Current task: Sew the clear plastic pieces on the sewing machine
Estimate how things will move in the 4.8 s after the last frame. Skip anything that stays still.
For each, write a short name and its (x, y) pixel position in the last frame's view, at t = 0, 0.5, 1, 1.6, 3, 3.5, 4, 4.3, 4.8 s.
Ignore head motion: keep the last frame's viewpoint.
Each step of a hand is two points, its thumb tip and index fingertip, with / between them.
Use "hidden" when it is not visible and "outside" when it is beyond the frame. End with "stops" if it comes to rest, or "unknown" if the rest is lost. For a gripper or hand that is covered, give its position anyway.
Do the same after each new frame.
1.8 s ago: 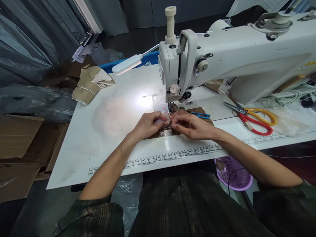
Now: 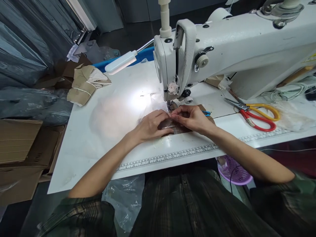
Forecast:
clear plastic piece: (158, 126) (151, 123) (156, 122) (162, 121) (158, 121) stops
left hand: (175, 131)/(170, 121) (168, 119)/(167, 122) (169, 123)/(167, 125) (168, 122)/(167, 119) (163, 123)/(168, 120) stops
right hand: (169, 118)/(172, 118) (172, 153)/(180, 153) (177, 116)/(169, 115) (178, 115)/(168, 111) (176, 115)/(167, 115) (173, 116)/(165, 113) (175, 117)/(165, 117) (176, 118)/(166, 117) (180, 113)/(171, 111)

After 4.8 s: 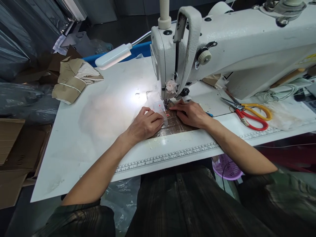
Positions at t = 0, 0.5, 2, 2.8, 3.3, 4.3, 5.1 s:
left hand: (161, 123)/(164, 124) (162, 123)/(162, 125) (164, 117)/(166, 111) (164, 116)/(165, 110) (163, 116)/(167, 110) (162, 124)/(166, 123) (164, 125)/(166, 123)
right hand: (177, 112)/(168, 110) (173, 124)/(164, 125) (173, 121)/(167, 121) (172, 122)/(167, 123) (172, 121)/(166, 121) stops

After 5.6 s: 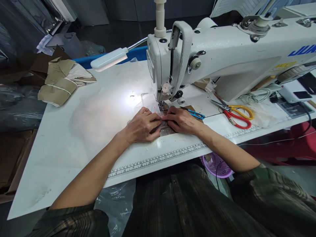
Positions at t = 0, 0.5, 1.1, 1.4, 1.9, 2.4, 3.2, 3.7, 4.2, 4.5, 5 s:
clear plastic piece: (152, 117) (152, 115) (150, 115) (149, 113) (148, 112) (147, 108) (145, 105) (143, 94) (141, 84) hidden hidden
clear plastic piece: hidden hidden hidden hidden hidden hidden hidden hidden hidden (106, 112) (146, 130)
left hand: (160, 128)/(162, 125) (160, 129)/(162, 126) (159, 126)/(159, 123) (160, 126)/(161, 119) (161, 124)/(161, 116) (162, 123)/(160, 111) (156, 113)/(154, 105) unknown
right hand: (168, 121)/(161, 121) (167, 122)/(161, 121) (167, 120)/(161, 119) (167, 119)/(161, 117) (166, 117)/(161, 116) (171, 101)/(174, 113) (179, 113)/(174, 111) (178, 116)/(173, 114) (178, 116)/(172, 113) stops

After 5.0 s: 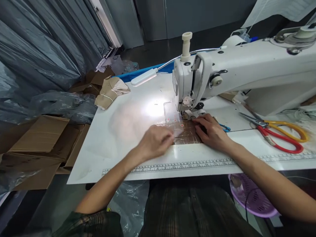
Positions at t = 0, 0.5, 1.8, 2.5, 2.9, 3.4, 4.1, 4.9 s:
clear plastic piece: (165, 135) (177, 133) (168, 143) (167, 154) (166, 140) (165, 142) (135, 138) (167, 195)
left hand: (175, 138)/(172, 142) (177, 140)/(180, 129) (175, 153)/(179, 154) (155, 141)/(154, 139) (165, 150)/(165, 151) (165, 148)/(161, 139) (123, 111)/(117, 117) (204, 171)/(196, 176)
right hand: (197, 127)/(191, 121) (192, 130)/(189, 123) (177, 139)/(174, 137) (167, 147)/(177, 152) (174, 128)/(177, 137) (170, 131)/(176, 141) (153, 143)/(149, 135) (201, 176)/(188, 128)

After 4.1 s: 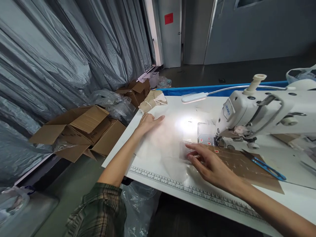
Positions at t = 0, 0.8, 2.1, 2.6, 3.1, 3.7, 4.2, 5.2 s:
clear plastic piece: (168, 146) (209, 218) (204, 157) (198, 153) (197, 150) (203, 154) (206, 153) (201, 151)
left hand: (161, 119)/(155, 122) (261, 212)/(244, 215) (216, 148)/(215, 152) (212, 144)/(205, 145) (211, 135)/(212, 128) (207, 145)/(205, 148) (212, 158)/(215, 159) (214, 162)/(212, 163)
right hand: (189, 157)/(184, 148) (256, 216)/(243, 156) (221, 156)/(216, 151) (214, 161)/(217, 164) (219, 153)/(211, 146) (226, 161)/(214, 155) (233, 160)/(220, 157) (222, 156)/(214, 148)

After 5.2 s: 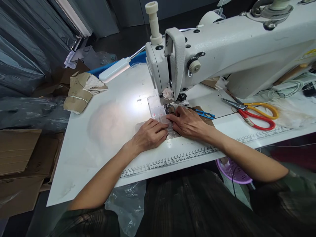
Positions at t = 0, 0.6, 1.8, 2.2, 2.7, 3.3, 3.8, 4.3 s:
left hand: (167, 133)/(167, 135) (166, 130)/(168, 130) (165, 131)/(166, 132) (165, 130)/(166, 131) (165, 131)/(166, 131) (164, 133)/(163, 121) (163, 131)/(163, 121) (166, 126)/(165, 118)
right hand: (173, 123)/(167, 119) (179, 123)/(167, 119) (177, 124)/(167, 123) (178, 123)/(167, 120) (178, 129)/(167, 127) stops

